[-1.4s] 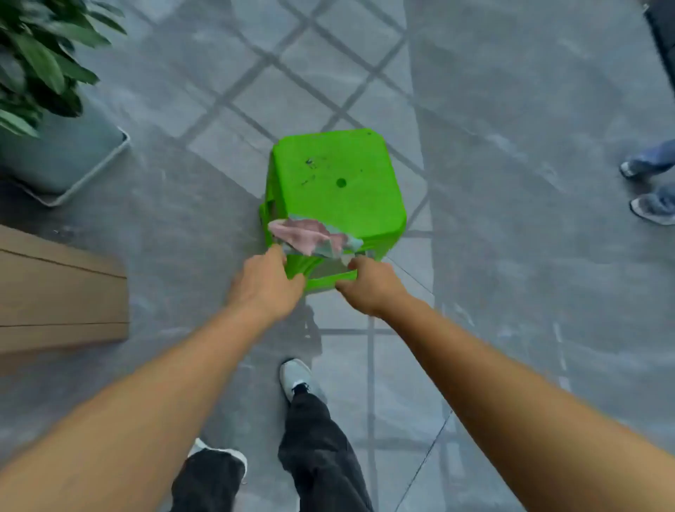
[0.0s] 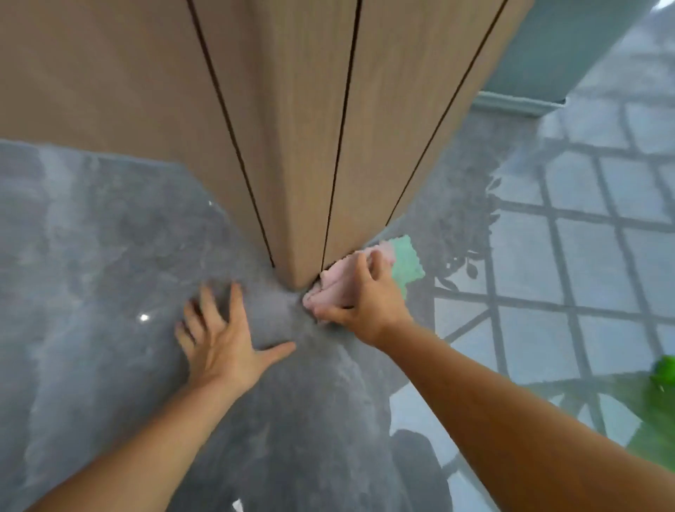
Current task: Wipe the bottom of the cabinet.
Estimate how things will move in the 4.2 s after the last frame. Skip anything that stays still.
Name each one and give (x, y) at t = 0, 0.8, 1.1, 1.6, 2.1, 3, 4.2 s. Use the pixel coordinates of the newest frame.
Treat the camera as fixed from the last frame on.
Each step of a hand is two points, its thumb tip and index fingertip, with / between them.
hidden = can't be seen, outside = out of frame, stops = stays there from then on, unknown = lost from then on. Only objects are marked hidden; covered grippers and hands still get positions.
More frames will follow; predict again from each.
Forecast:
pink and green rag: (361, 276) (321, 294) (406, 236) (301, 316) (291, 324) (159, 177) (249, 324)
left hand: (298, 341)/(232, 284) (282, 346)/(211, 287) (285, 351)/(215, 286) (243, 380)/(216, 297) (229, 401)/(215, 306) (134, 309)/(91, 278) (133, 308)/(93, 279)
right hand: (318, 306)/(362, 251) (256, 332)/(330, 265) (370, 247)/(412, 215) (263, 340)/(307, 286) (279, 306)/(291, 294) (142, 207)/(138, 162) (208, 357)/(234, 309)

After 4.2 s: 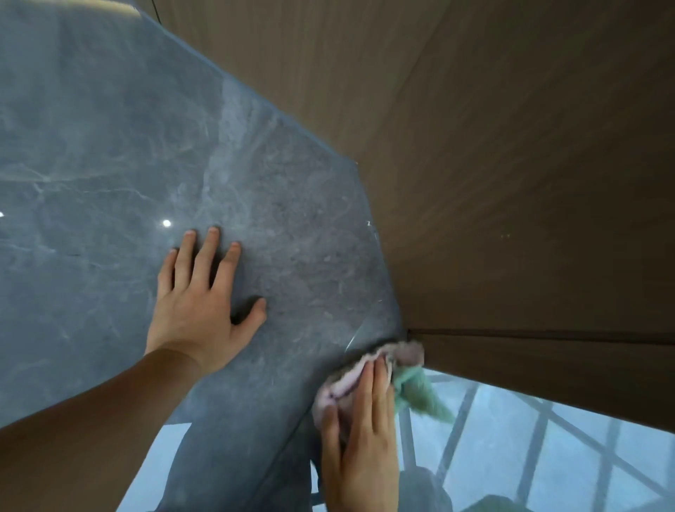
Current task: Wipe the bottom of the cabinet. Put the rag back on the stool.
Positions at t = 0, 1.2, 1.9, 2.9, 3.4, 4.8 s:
pink and green rag: (378, 387) (355, 266) (567, 433) (395, 411) (406, 394) hidden
left hand: (259, 301)/(229, 247) (264, 294)/(233, 245) (315, 347)/(290, 297) (345, 406)/(305, 300) (401, 427)/(383, 382) unknown
right hand: (325, 403)/(361, 357) (328, 288)/(343, 244) (531, 406)/(559, 410) (369, 498)/(369, 427) (394, 438)/(399, 390) unknown

